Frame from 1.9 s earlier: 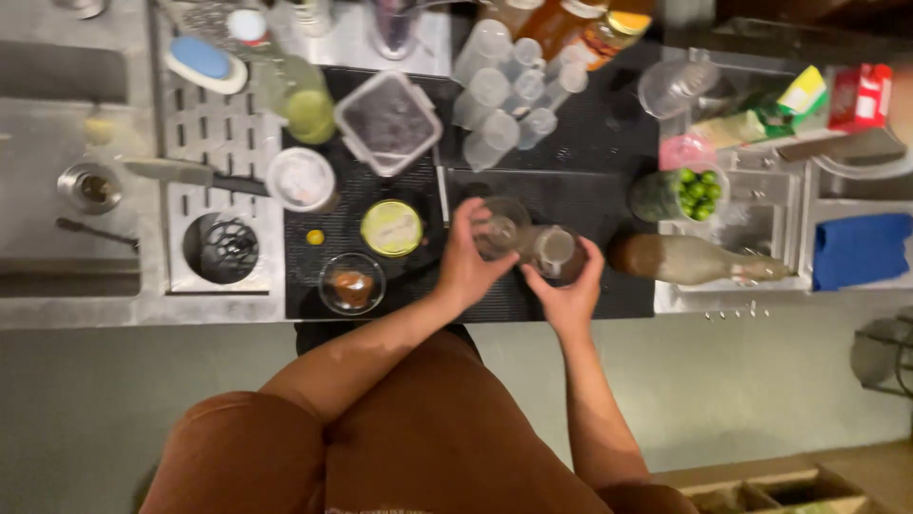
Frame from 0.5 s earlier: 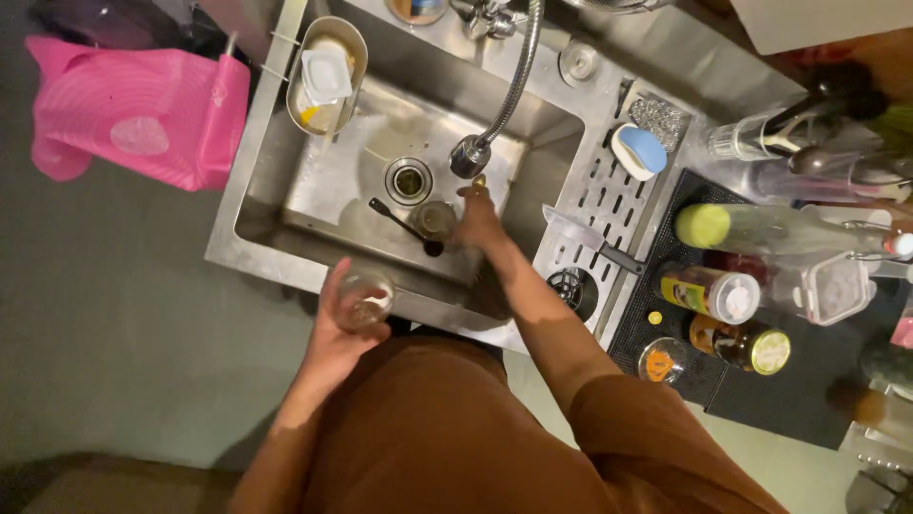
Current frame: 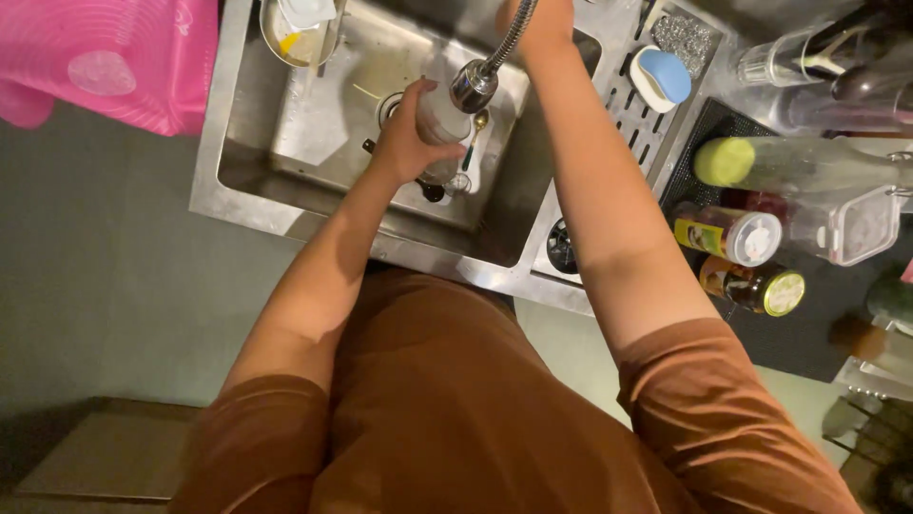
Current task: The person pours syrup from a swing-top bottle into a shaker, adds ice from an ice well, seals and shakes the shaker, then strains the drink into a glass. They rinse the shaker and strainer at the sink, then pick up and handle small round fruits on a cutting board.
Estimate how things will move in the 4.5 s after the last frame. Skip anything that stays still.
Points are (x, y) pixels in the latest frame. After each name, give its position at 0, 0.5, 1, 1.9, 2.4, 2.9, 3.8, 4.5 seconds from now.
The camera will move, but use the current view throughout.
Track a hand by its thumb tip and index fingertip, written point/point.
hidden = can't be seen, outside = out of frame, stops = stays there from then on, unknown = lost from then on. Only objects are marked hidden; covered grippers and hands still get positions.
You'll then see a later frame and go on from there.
clear shaker strainer top: (442, 117) (451, 126) (428, 111) (447, 93) (447, 87) (469, 95) (511, 163) (654, 288)
small plastic measuring cup: hidden hidden hidden (422, 73) (408, 67) (386, 70) (441, 165) (421, 146)
left hand: (463, 153)/(430, 84) (463, 153)/(447, 97) (394, 97)/(416, 126) (427, 50)/(435, 63) (411, 80)/(417, 71) (397, 72)/(395, 57) (453, 172)/(445, 130) (435, 201)/(436, 142)

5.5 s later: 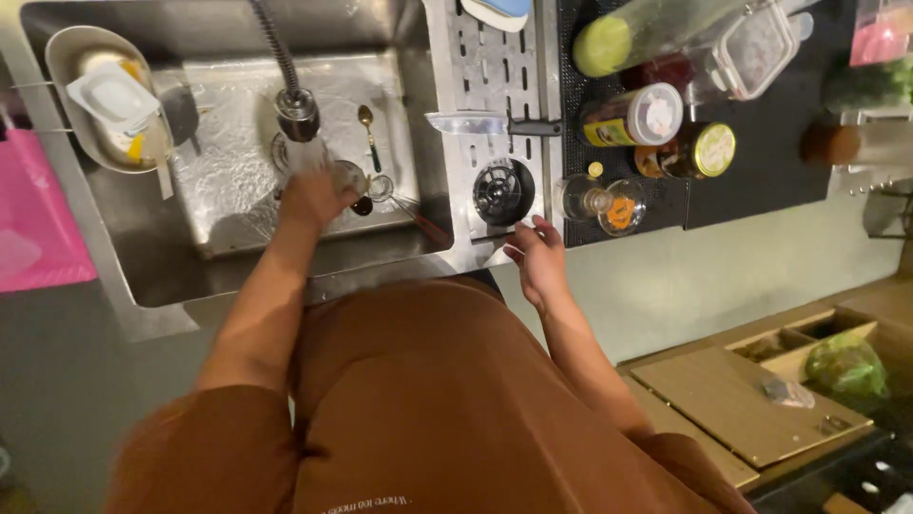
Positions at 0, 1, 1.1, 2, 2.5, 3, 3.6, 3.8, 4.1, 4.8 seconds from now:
clear plastic shaker cup: (347, 181) (347, 181) (347, 181) (347, 181) (440, 196) (457, 188) (536, 212) (536, 246) (490, 325) (349, 461)
small plastic measuring cup: (310, 164) (389, 180) (400, 169) (455, 193) (525, 194) (570, 236) (780, 183) (785, 203) stops
left hand: (352, 196)/(332, 172) (395, 205)/(371, 170) (400, 190)/(383, 159) (364, 167)/(372, 177) (371, 218)/(336, 163) (357, 188)/(297, 169) (328, 176)/(345, 158) (331, 168)/(375, 158) (367, 164)/(364, 159) (472, 256)/(460, 209)
right hand: (522, 227)/(535, 218) (403, 206)/(385, 206) (416, 197)/(399, 201) (462, 224)/(459, 205) (510, 219)/(521, 201) (573, 249)/(587, 221) (767, 186)/(822, 168) (804, 200)/(868, 193) (645, 203)/(640, 196) (365, 226)/(359, 232)

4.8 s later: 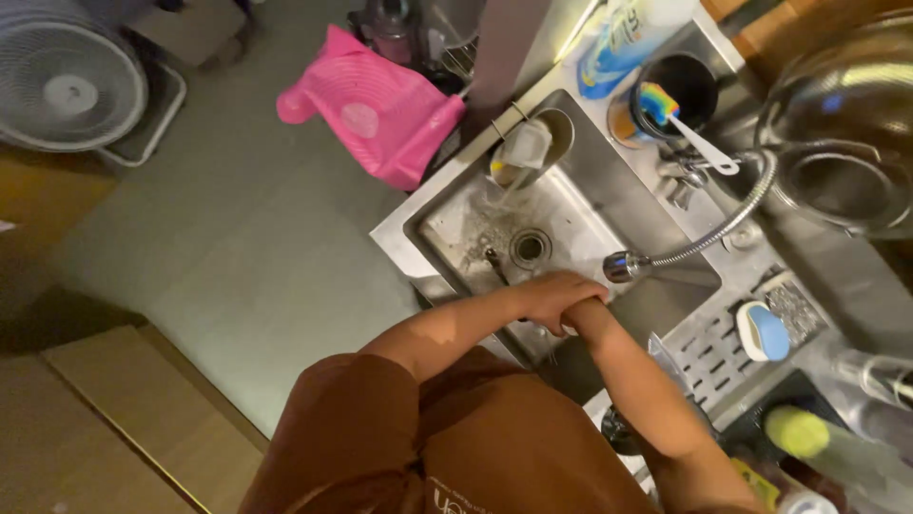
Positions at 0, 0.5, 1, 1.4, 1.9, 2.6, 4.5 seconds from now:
clear plastic shaker cup: (578, 303) (545, 233) (519, 219) (486, 190) (649, 413) outside outside
left hand: (563, 325)/(597, 291) (539, 262)/(548, 212) (509, 190)/(506, 175) (475, 151)/(499, 173) unknown
right hand: (505, 238)/(496, 236) (641, 202)/(628, 205) (693, 167)/(675, 170) (615, 430)/(594, 405) outside outside unknown

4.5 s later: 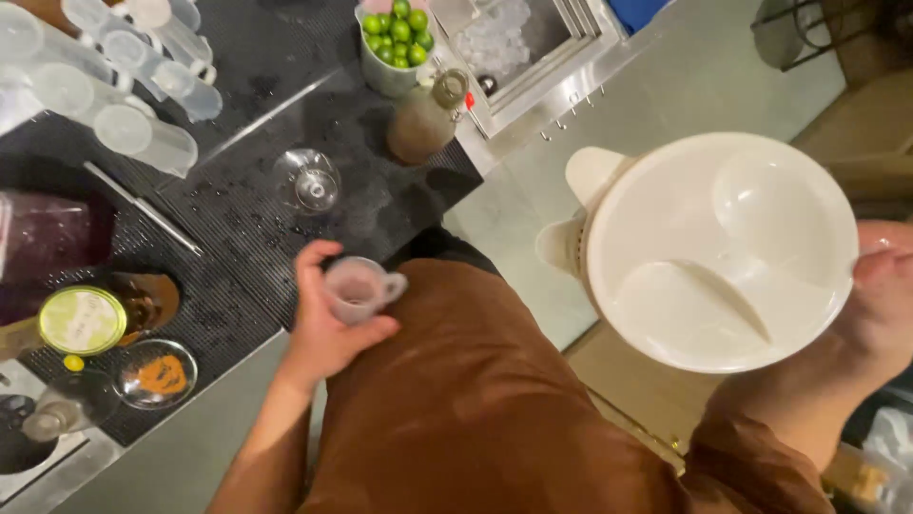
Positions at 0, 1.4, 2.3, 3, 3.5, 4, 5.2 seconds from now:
clear shaker strainer top: (66, 407) (66, 407) (66, 407) (66, 407) (66, 407) (66, 407) (133, 408)
small plastic measuring cup: (357, 288) (479, 180) (478, 172) (482, 171) (448, 187) (351, 188) (335, 162)
tea pitcher with white lid: hidden (632, 152) (635, 143) (655, 129) (705, 17) outside outside
left hand: (384, 311)/(335, 242) (499, 204)/(472, 160) (494, 196)/(464, 156) (496, 196)/(464, 154) (465, 206)/(425, 166) (374, 191)/(336, 165) (125, 421)/(33, 472)

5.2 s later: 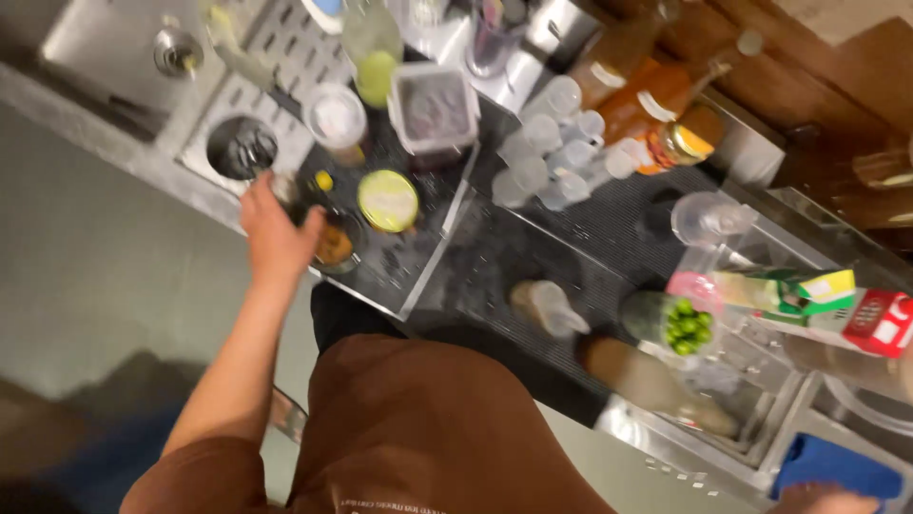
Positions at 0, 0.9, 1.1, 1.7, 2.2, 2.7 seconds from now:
clear shaker strainer top: (292, 197) (311, 173) (317, 119) (372, 90) stops
jar with white lid and yellow label: (338, 121) (379, 118) (381, 122) (390, 142) (404, 129) (404, 129)
small glass bowl of orange powder: (334, 243) (334, 243) (334, 243) (334, 243) (347, 189) (366, 221)
left hand: (324, 215)/(275, 174) (305, 172)/(302, 143) (295, 114)/(283, 84) (355, 85)/(356, 50) (334, 71)/(320, 35) (329, 181)/(332, 186)
right hand: (847, 454)/(814, 428) (315, 104)/(337, 54) (322, 115)/(357, 50) (337, 133)/(359, 66) (348, 166)/(355, 169) (381, 232)/(377, 239)

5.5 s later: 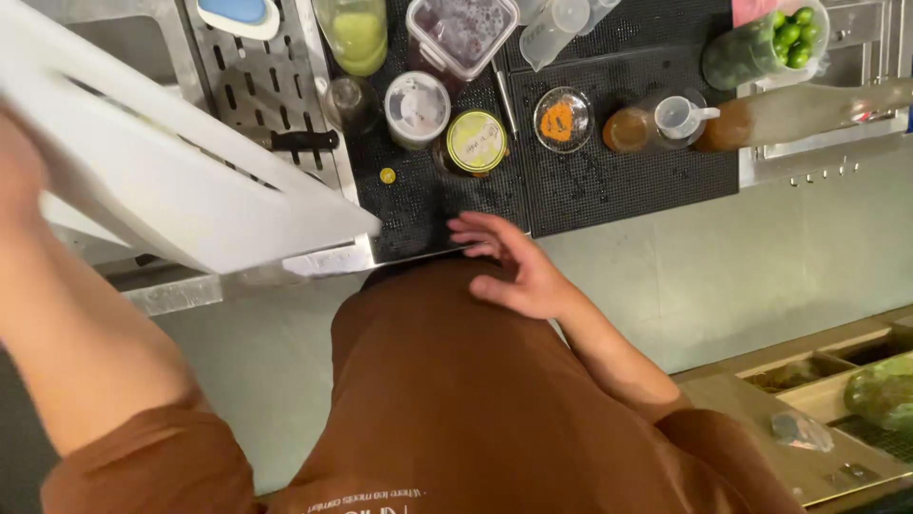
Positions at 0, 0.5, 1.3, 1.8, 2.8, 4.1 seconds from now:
jar with white lid and yellow label: (417, 110) (417, 110) (417, 110) (417, 110) (417, 110) (412, 275)
dark jar with yellow lid: (474, 144) (467, 143) (503, 130) (491, 130) stops
white cutting board: hidden (594, 222) (503, 254) (435, 242) (412, 224) (375, 217)
small round yellow cap: (387, 176) hidden hidden hidden (319, 30) (290, 45)
right hand: (478, 267)/(473, 215) (623, 275)/(627, 255) (546, 289)/(533, 273) (465, 275)/(445, 277) (472, 260)/(479, 252) (392, 292)/(388, 208)

